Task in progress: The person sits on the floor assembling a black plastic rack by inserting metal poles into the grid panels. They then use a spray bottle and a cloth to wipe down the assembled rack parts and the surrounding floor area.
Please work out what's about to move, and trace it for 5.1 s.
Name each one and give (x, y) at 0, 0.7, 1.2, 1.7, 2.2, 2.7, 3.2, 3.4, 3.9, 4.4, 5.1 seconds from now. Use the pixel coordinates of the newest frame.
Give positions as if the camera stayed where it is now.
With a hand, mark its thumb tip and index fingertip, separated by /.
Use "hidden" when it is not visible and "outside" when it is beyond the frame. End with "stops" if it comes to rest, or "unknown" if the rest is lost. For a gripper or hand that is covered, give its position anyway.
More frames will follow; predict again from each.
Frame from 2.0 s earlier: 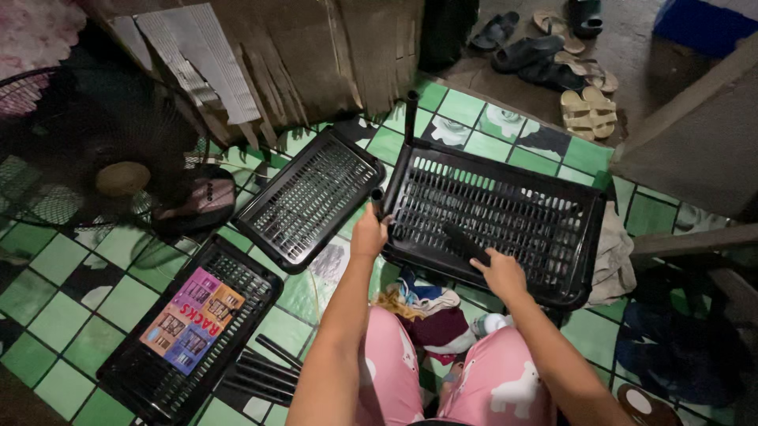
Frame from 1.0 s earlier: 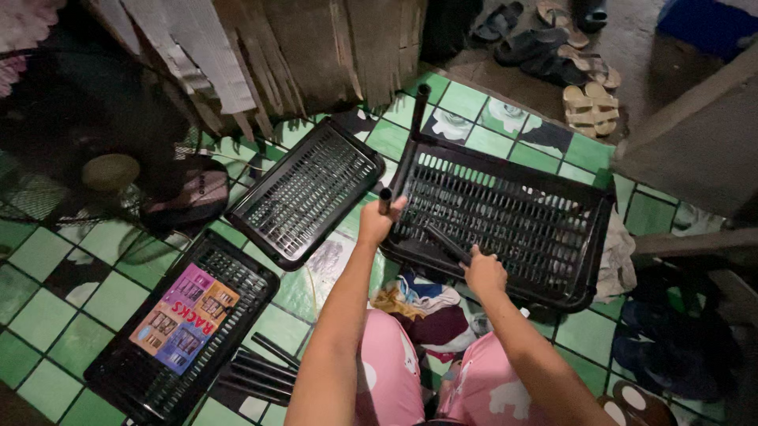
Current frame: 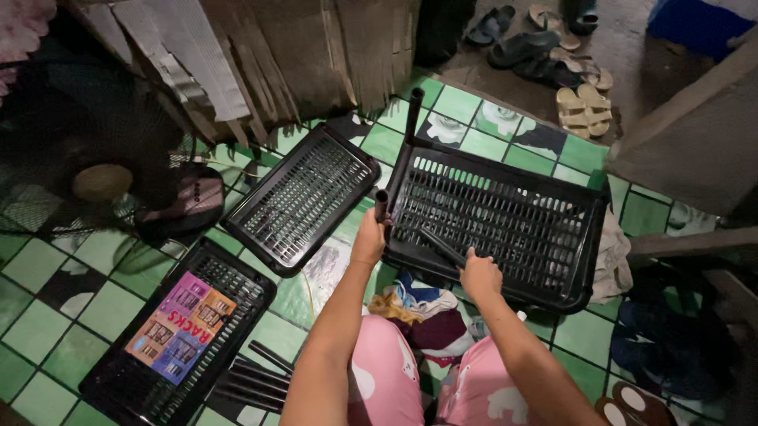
black plastic two-tier rack: (494, 225) (494, 225) (494, 225) (494, 225) (494, 225) (494, 225) (494, 225) (501, 224) (503, 228) (501, 235) (477, 236)
long black pole: (381, 208) (363, 249) (347, 285) outside outside hidden hidden hidden hidden hidden hidden
long black pole: (445, 248) (459, 245) (382, 287) outside (218, 412) hidden hidden hidden hidden hidden hidden
long black pole: (413, 115) (413, 115) (413, 115) (413, 115) (413, 115) (413, 115) (413, 115) (413, 115) (417, 124) (413, 137) (375, 207)
left hand: (381, 223)/(383, 211) (430, 245)/(426, 230) (361, 299)/(351, 283) outside (242, 414)/(242, 421) (221, 400)/(201, 409) (354, 211)/(333, 195) (385, 222)/(366, 207) (392, 234)/(390, 237) (397, 245)/(387, 237) (356, 217)/(370, 212)
right hand: (460, 267)/(472, 250) (473, 262)/(478, 249) (406, 293)/(394, 269) (302, 362)/(306, 343) (297, 357)/(300, 339) (291, 360)/(291, 339) (383, 216)/(390, 192) (430, 150)/(445, 129) (401, 111)/(413, 103) (395, 109)/(403, 128) (341, 197)/(347, 194)

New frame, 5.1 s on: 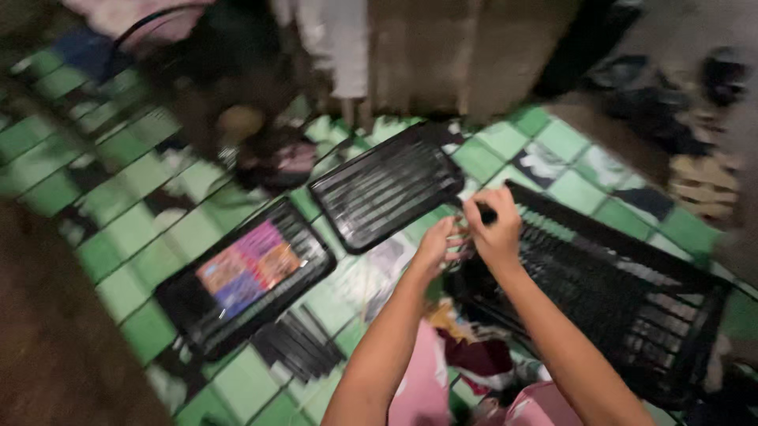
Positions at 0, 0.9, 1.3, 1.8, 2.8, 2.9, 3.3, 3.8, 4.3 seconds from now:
black plastic two-tier rack: (586, 290) (586, 290) (586, 290) (593, 275) (592, 232) (601, 230) (634, 228) (584, 227) (526, 216)
long black pole: (477, 219) (238, 421) stops
left hand: (448, 221)/(461, 221) (269, 371)/(256, 349) (296, 313)/(266, 300) (481, 267)/(459, 231) (465, 239)/(442, 207) (469, 240)/(445, 208) (509, 256)/(497, 239) (511, 242)/(497, 219) (461, 233)/(463, 209)
right hand: (468, 202)/(474, 200) (395, 307)/(395, 308) (430, 318)/(433, 298) (684, 357)/(714, 364) (703, 289)/(733, 285) (712, 281)/(749, 278) (677, 247)/(724, 241) (523, 290)/(553, 241) (621, 298)/(642, 269)

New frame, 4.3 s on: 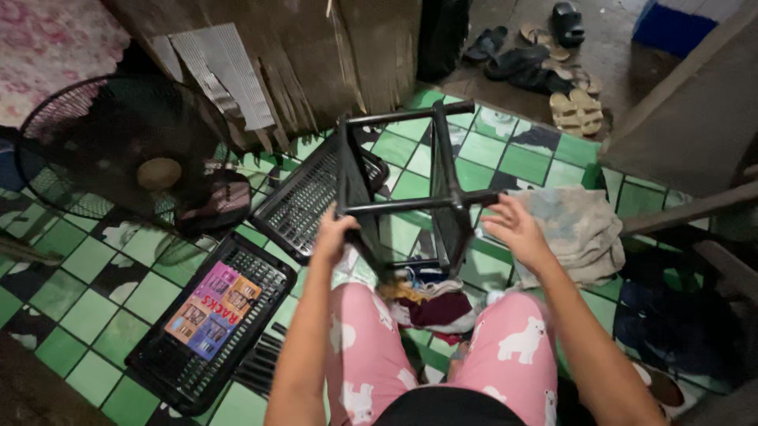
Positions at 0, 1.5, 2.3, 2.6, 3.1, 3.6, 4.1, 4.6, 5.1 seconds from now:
black plastic two-tier rack: (400, 189) (368, 227) (363, 238) (363, 235) (368, 230) (370, 232) (370, 233) (346, 230) (367, 224)
short black tube foot: (481, 198) (345, 326) (395, 260) hidden hidden hidden hidden hidden hidden
short black tube foot: (459, 108) (459, 108) (459, 108) (459, 108) (432, 173) (440, 178) (439, 178) (450, 189) (425, 208)
left hand: (355, 222)/(352, 201) (367, 266)/(359, 270) (359, 273)/(351, 276) (364, 274)/(356, 272) (375, 271)/(363, 275) (375, 270)/(362, 278) (373, 271)/(361, 276) (350, 258)/(343, 260) (375, 263)/(360, 242)
right hand: (490, 226)/(499, 198) (369, 307)/(378, 284) (419, 250)/(418, 233) (451, 172)/(455, 170) (432, 181)/(437, 182) (434, 196)/(445, 182) (434, 183)/(442, 184) (437, 201)/(455, 197) (352, 252)/(347, 240)

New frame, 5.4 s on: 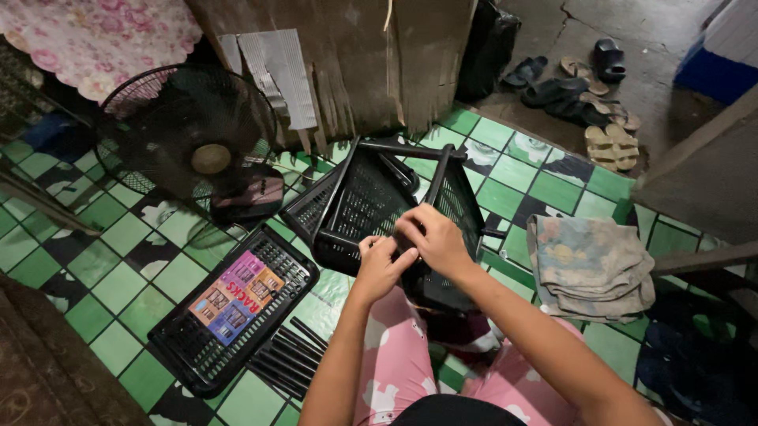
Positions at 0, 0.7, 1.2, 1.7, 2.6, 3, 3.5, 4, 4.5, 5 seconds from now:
black plastic two-tier rack: (399, 219) (405, 207) (420, 198) (422, 203) (395, 230) (405, 257) (440, 231) (467, 239) stops
short black tube foot: hidden hidden (356, 258) (251, 393) hidden hidden hidden hidden hidden hidden
short black tube foot: (456, 222) (417, 243) (368, 247) (267, 389) hidden hidden hidden hidden hidden hidden
short black tube foot: (481, 291) (481, 291) (481, 291) (481, 291) (481, 291) (522, 267) (559, 246) (571, 258) (562, 266) (548, 246)
left hand: (415, 254)/(409, 248) (428, 255)/(432, 248) (348, 253)/(363, 246) (271, 373)/(264, 385) (431, 245)/(415, 228) (402, 271)/(388, 240) (370, 236)/(371, 220) (392, 238)/(379, 210) (489, 290)/(505, 262) (491, 294)/(499, 254)
right hand: (402, 223)/(405, 220) (434, 199)/(419, 214) (448, 218)/(478, 193) (448, 215)/(467, 189) (443, 232)/(438, 218) (485, 285)/(503, 266) (546, 254)/(555, 244) (559, 267)/(566, 261) (552, 278)/(553, 270) (541, 265)/(538, 255)

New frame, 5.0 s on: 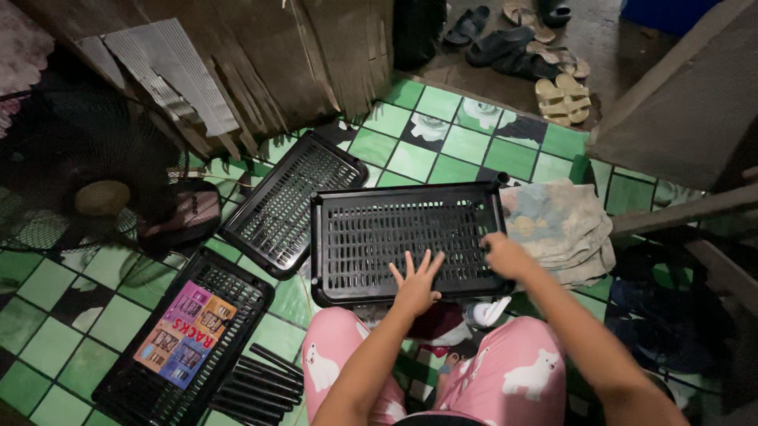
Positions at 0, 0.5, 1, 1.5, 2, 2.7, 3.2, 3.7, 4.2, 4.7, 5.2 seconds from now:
black plastic two-tier rack: (409, 245) (408, 241) (406, 237) (405, 238) (402, 242) (402, 242) (402, 242) (402, 242) (401, 245) (401, 235) (390, 213)
short black tube foot: (486, 245) (445, 250) (445, 250) (445, 250) (438, 277) (420, 271) (261, 331) outside outside stops
short black tube foot: (501, 180) (488, 153) (482, 154) (464, 194) (459, 264) (417, 289) (239, 358) outside outside stops
left hand: (439, 298)/(441, 255) (434, 293)/(433, 250) (434, 291)/(432, 248) (433, 297)/(450, 277) (435, 285)/(440, 266) (425, 282)/(422, 268) (256, 331)/(253, 322) outside (222, 362)/(205, 356) (306, 270)/(311, 262) (375, 266)/(358, 238)
right hand: (486, 255)/(483, 244) (475, 204)/(476, 184) (491, 179)/(493, 180) (474, 220)/(479, 205) (463, 265)/(473, 252) (439, 266)/(436, 256) (288, 359)/(275, 323) (334, 315)/(334, 306) (408, 294)/(411, 295) (430, 271)/(432, 268) (473, 242)/(462, 244)

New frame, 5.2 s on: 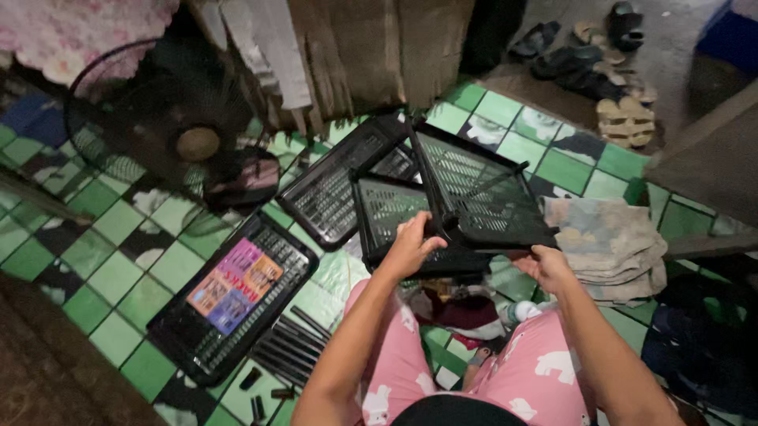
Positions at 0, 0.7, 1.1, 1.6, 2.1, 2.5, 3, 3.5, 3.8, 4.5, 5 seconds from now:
black plastic two-tier rack: (456, 201) (464, 184) (486, 194) (503, 193) (494, 196) (498, 200) (499, 201) (500, 205) (486, 201) (473, 203) (427, 218)
long black pole: hidden (450, 204) (482, 214) (511, 213) (499, 216) (504, 217) (502, 214) (505, 217) (540, 228) (399, 217) (273, 390)
left hand: (445, 241)/(432, 214) (526, 210)/(508, 191) (550, 221)/(529, 209) (504, 227)/(499, 196) (440, 230)/(438, 190) (441, 231)/(442, 193) (440, 234)/(442, 193) (448, 235)/(446, 195) (420, 229)/(417, 188) (386, 254)/(399, 242) (287, 365)/(283, 349)
right hand: (530, 243)/(518, 243) (511, 270)/(525, 240) (548, 229)/(555, 189) (560, 230)/(590, 186) (439, 235)/(437, 215) (442, 235)/(441, 213) (443, 234)/(445, 217) (448, 240)/(448, 221) (471, 227)/(469, 205) (406, 299)/(377, 298) (408, 240)/(411, 209)

